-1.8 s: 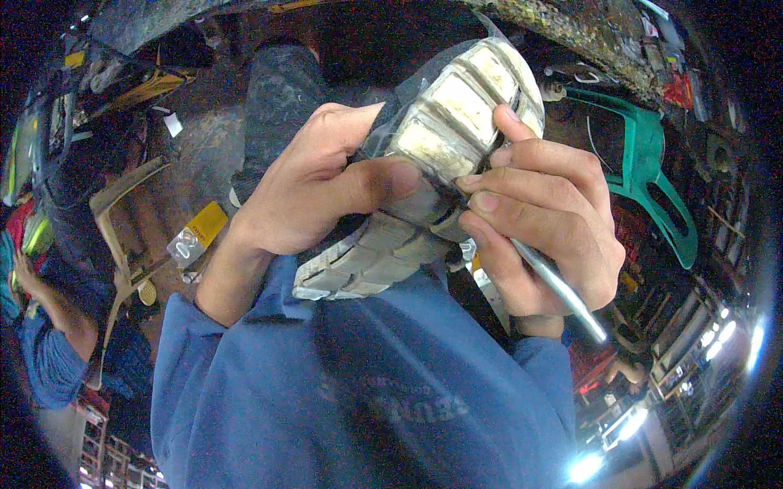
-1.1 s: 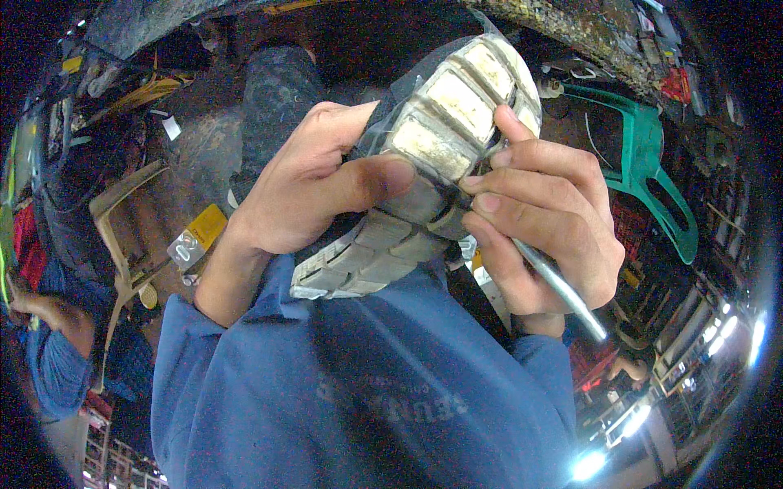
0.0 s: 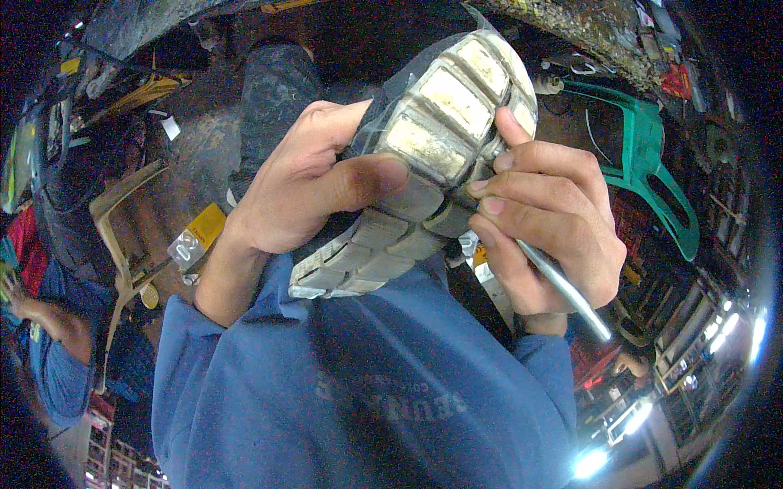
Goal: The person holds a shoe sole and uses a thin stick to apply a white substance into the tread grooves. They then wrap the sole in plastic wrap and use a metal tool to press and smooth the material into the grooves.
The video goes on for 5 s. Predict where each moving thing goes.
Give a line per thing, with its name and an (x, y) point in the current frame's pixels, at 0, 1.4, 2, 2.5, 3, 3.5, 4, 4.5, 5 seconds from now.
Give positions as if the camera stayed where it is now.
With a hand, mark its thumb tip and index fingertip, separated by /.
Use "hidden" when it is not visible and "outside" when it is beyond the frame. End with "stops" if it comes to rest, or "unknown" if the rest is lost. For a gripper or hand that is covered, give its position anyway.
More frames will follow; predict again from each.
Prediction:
shoe with white treaded sole: (425, 175) (411, 165) (384, 93) (349, 106) (339, 99) (331, 100) (333, 102) stops
silver metal craft knife: (540, 262) (536, 263) (572, 212) (433, 228) (425, 228) (419, 234) (420, 237) (417, 241) (418, 243)
left hand: (411, 176)/(429, 138) (388, 162)/(419, 132) (318, 90)/(364, 35) (332, 116)/(342, 80) (327, 111)/(331, 87) (322, 112)/(322, 85) (325, 120)/(326, 89) (334, 115)/(333, 91) (338, 109)/(337, 90)
right hand: (472, 212)/(495, 208) (473, 204)/(480, 203) (534, 181)/(548, 149) (378, 168)/(405, 153) (353, 170)/(388, 156) (349, 175)/(376, 161) (353, 175)/(375, 164) (354, 178)/(371, 169) (361, 177)/(375, 173)

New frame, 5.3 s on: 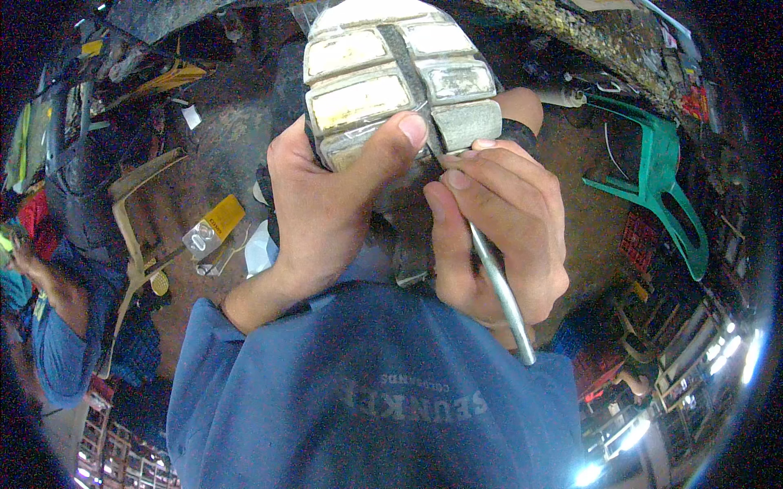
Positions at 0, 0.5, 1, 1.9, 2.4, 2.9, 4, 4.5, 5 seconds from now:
shoe with white treaded sole: (404, 110) (405, 112) (405, 113) (448, 128) (466, 155) (461, 165) (460, 168) stops
silver metal craft knife: (485, 253) (493, 260) (511, 266) (580, 236) (569, 235) (562, 237) (555, 242) (553, 246) (558, 251)
left hand: (413, 111)/(407, 93) (415, 113)/(407, 93) (417, 119)/(413, 94) (432, 101)/(430, 67) (488, 167)/(493, 110) (457, 121)/(488, 107) (466, 118)/(493, 111) (472, 107)/(502, 116) (477, 114)/(505, 120)
right hand: (424, 182)/(452, 181) (439, 188)/(463, 187) (453, 189)/(476, 190) (524, 186)/(560, 171) (506, 192)/(544, 171) (485, 181)/(529, 166) (487, 176)/(524, 165) (489, 181)/(520, 175) (496, 186)/(524, 182)

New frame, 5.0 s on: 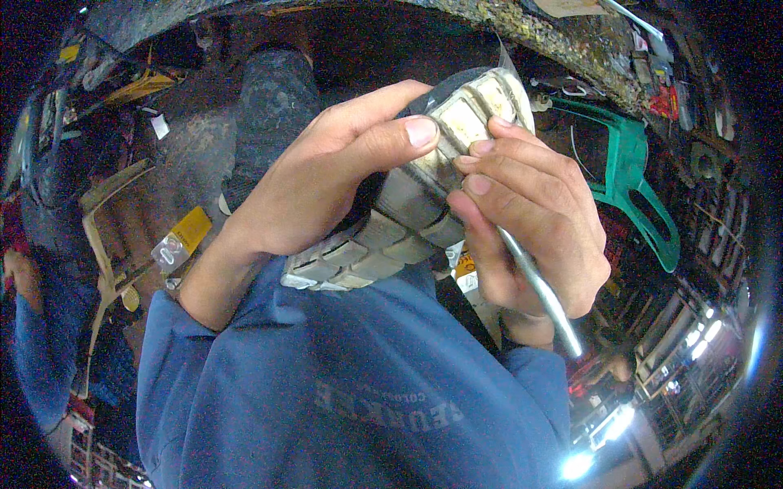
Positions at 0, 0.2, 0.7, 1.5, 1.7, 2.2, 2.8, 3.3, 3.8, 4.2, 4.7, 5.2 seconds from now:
shoe with white treaded sole: (422, 180) (424, 180) (424, 182) (425, 182) (427, 182) (431, 185) (433, 185) (434, 187) (434, 189) (431, 192) (435, 189) (437, 186)
silver metal craft knife: (519, 254) (521, 255) (519, 257) (523, 258) (525, 257) (530, 261) (532, 264) (534, 268) (540, 272) (542, 280) (554, 274) (560, 267)
left hand: (435, 122)/(464, 127) (435, 123)/(461, 132) (445, 131)/(460, 133) (448, 142)/(455, 116) (447, 140)/(457, 116) (458, 156)/(455, 112) (460, 156)/(458, 117) (461, 158)/(457, 119) (461, 162)/(458, 124) (459, 166)/(457, 122) (467, 155)/(462, 128) (470, 151)/(464, 120)
right hand: (455, 192)/(481, 187) (457, 195)/(487, 188) (459, 197)/(484, 190) (464, 201)/(494, 196) (466, 203)/(495, 198) (470, 205)/(501, 204) (474, 209)/(504, 207) (473, 218)/(504, 212) (482, 219)/(510, 218) (483, 221)/(505, 220) (486, 208)/(507, 209) (492, 206)/(514, 203)

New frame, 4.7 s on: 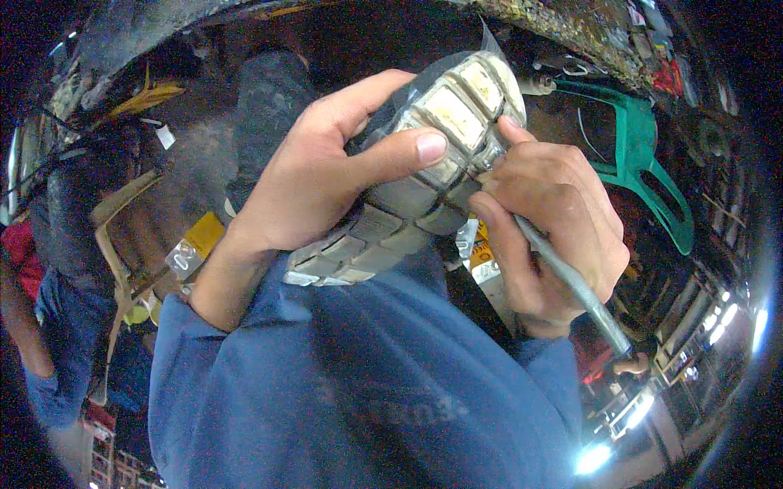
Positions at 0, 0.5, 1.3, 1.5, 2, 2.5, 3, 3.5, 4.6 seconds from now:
shoe with white treaded sole: (422, 177) (425, 174) (394, 96) (394, 93) (400, 94) (395, 92) (394, 95) (399, 100) (401, 102)
silver metal craft knife: (553, 259) (560, 251) (455, 225) (452, 226) (455, 230) (449, 230) (447, 232) (446, 239) (439, 250)
left hand: (449, 139)/(448, 112) (453, 134)/(449, 105) (331, 85)/(378, 50) (337, 89)/(382, 50) (350, 93)/(386, 48) (342, 94)/(379, 49) (340, 94)/(379, 48) (344, 97)/(379, 52) (346, 97)/(388, 53)
right hand: (476, 192)/(497, 192) (483, 190)/(505, 185) (371, 170)/(405, 141) (368, 165)/(398, 140) (379, 164)/(404, 145) (364, 159)/(395, 139) (357, 165)/(384, 143) (378, 164)/(396, 145) (384, 167)/(403, 154)

